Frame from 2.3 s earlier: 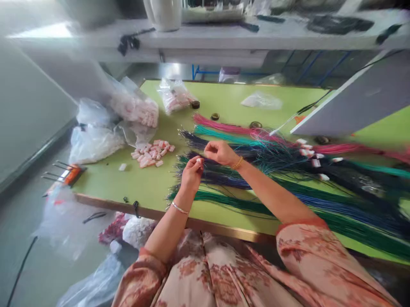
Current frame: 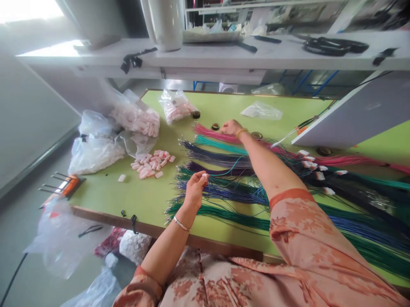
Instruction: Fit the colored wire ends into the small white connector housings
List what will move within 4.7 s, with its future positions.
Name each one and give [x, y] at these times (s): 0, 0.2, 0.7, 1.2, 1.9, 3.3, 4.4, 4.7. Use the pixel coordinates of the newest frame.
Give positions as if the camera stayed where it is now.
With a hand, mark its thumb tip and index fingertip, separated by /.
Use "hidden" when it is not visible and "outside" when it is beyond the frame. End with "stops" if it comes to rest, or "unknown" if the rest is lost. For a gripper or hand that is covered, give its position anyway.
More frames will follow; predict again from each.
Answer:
small white connector housing: [205, 177] [205, 176] [205, 177] [204, 177] [204, 175] [208, 178] [352, 151] [315, 163]
thin pink wire: hidden hidden [213, 134] [217, 130] [195, 157] [212, 179] hidden hidden
left hand: [207, 175]/[205, 173] [207, 175]/[205, 174] [207, 175]/[205, 174] [206, 175]/[204, 174] [206, 176]/[203, 173] [210, 178]/[207, 175] [198, 171]/[201, 166] [197, 170]/[205, 167]
right hand: [221, 132]/[222, 133] [223, 130]/[226, 131] [213, 138]/[214, 136] [216, 131]/[218, 129] [196, 159]/[196, 160] [212, 179]/[213, 180] [327, 156]/[335, 157] [308, 160]/[310, 173]

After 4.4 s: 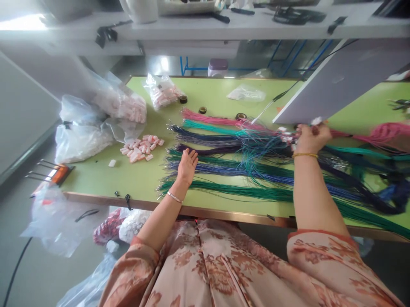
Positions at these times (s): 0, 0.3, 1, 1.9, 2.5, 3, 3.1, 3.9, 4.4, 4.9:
small white connector housing: [316, 121] [287, 134] hidden hidden hidden hidden hidden hidden hidden hidden
small white connector housing: hidden hidden hidden [131, 159] [164, 183] [156, 182] [160, 182] [168, 183] [169, 185] [170, 186]
thin dark green wire: hidden hidden hidden hidden [179, 177] [166, 179] [167, 181] [173, 187] stops
right hand: [298, 128]/[303, 127] [282, 133]/[283, 143] [187, 176]/[188, 178] [181, 175]/[181, 175] [180, 177]/[181, 178] [170, 181]/[171, 181] [171, 183]/[172, 183] [177, 188]/[177, 190] [173, 189]/[178, 191] [176, 191]/[178, 194]

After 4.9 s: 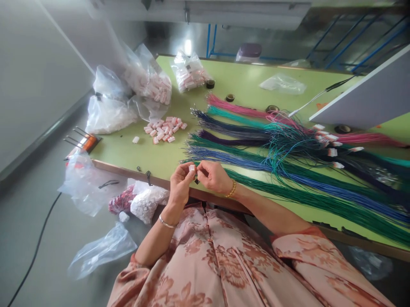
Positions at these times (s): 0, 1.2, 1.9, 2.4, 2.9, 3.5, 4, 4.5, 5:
small white connector housing: [192, 168] [194, 168] [194, 166] [194, 162] [197, 163] stops
thin blue wire: hidden [217, 152] [203, 147] [200, 159] [204, 163] [203, 165] [203, 165] hidden hidden
left hand: [195, 169]/[192, 166] [196, 168]/[195, 165] [197, 166]/[195, 163] [196, 164]/[194, 159] [199, 164]/[197, 160] [202, 164]/[199, 161] [201, 164]/[198, 161] [205, 160]/[202, 158] [202, 161]/[200, 159]
right hand: [197, 174]/[200, 177] [217, 150]/[215, 152] [205, 147]/[205, 148] [201, 162]/[202, 162] [204, 165]/[204, 166] [203, 169]/[205, 171] [203, 170]/[204, 172] [215, 143]/[214, 143] [215, 139]/[213, 140]

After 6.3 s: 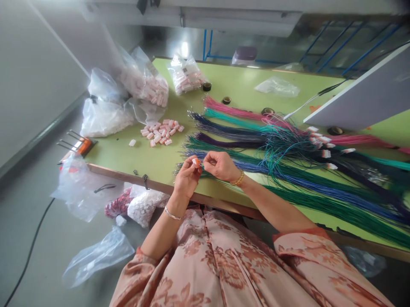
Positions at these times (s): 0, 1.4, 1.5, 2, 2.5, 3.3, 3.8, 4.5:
small white connector housing: [195, 161] [203, 163] [205, 161] [200, 156] [199, 154] [197, 153] [202, 152] [205, 151]
thin dark purple wire: hidden hidden hidden hidden [214, 139] [202, 136] [209, 151] [212, 152]
left hand: [197, 164]/[194, 159] [206, 162]/[203, 160] [207, 161]/[204, 159] [202, 156]/[199, 152] [202, 155]/[199, 151] [200, 154]/[198, 150] [203, 153]/[201, 147] [209, 151]/[205, 147]
right hand: [204, 165]/[206, 167] [207, 168]/[208, 170] [210, 164]/[210, 167] [216, 141]/[216, 141] [215, 139]/[215, 141] [203, 139]/[203, 140] [210, 155]/[211, 155] [211, 154]/[214, 157]

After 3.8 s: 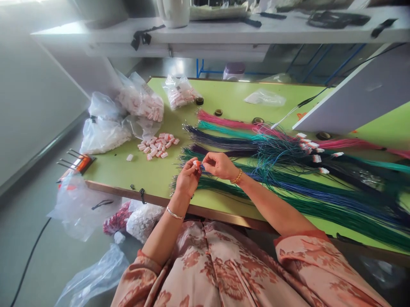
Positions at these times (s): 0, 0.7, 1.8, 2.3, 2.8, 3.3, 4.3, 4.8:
small white connector housing: [196, 164] [199, 163] [198, 160] [198, 162] [200, 161] [201, 158] [206, 159] [205, 159]
thin dark blue-gray wire: hidden hidden hidden [212, 137] [190, 132] [207, 157] [210, 161] [209, 161]
left hand: [197, 165]/[195, 160] [202, 163]/[199, 160] [201, 160]/[197, 158] [200, 161]/[198, 159] [202, 161]/[199, 159] [203, 161]/[200, 156] [208, 160]/[204, 157] [208, 160]/[205, 158]
right hand: [204, 166]/[205, 167] [205, 166]/[208, 168] [212, 142]/[211, 143] [213, 137]/[211, 138] [192, 135]/[192, 137] [207, 159]/[209, 160] [209, 163]/[211, 165] [209, 163]/[211, 166]

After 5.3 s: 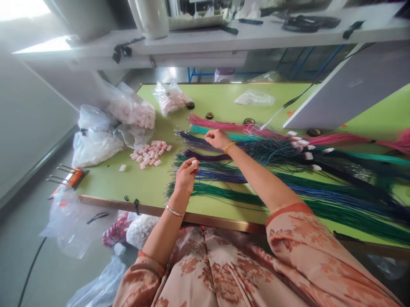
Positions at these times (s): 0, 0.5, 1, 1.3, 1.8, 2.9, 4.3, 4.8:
thin teal wire: hidden hidden [200, 130] [186, 125] [181, 142] [205, 163] hidden hidden
thin pink wire: hidden hidden hidden hidden hidden hidden [212, 127] [204, 123]
right hand: [206, 141]/[205, 141] [209, 137]/[207, 137] [200, 133]/[201, 133] [190, 126]/[190, 127] [182, 143]/[183, 145] [204, 164]/[207, 166] [213, 131]/[211, 131] [205, 126]/[205, 127]

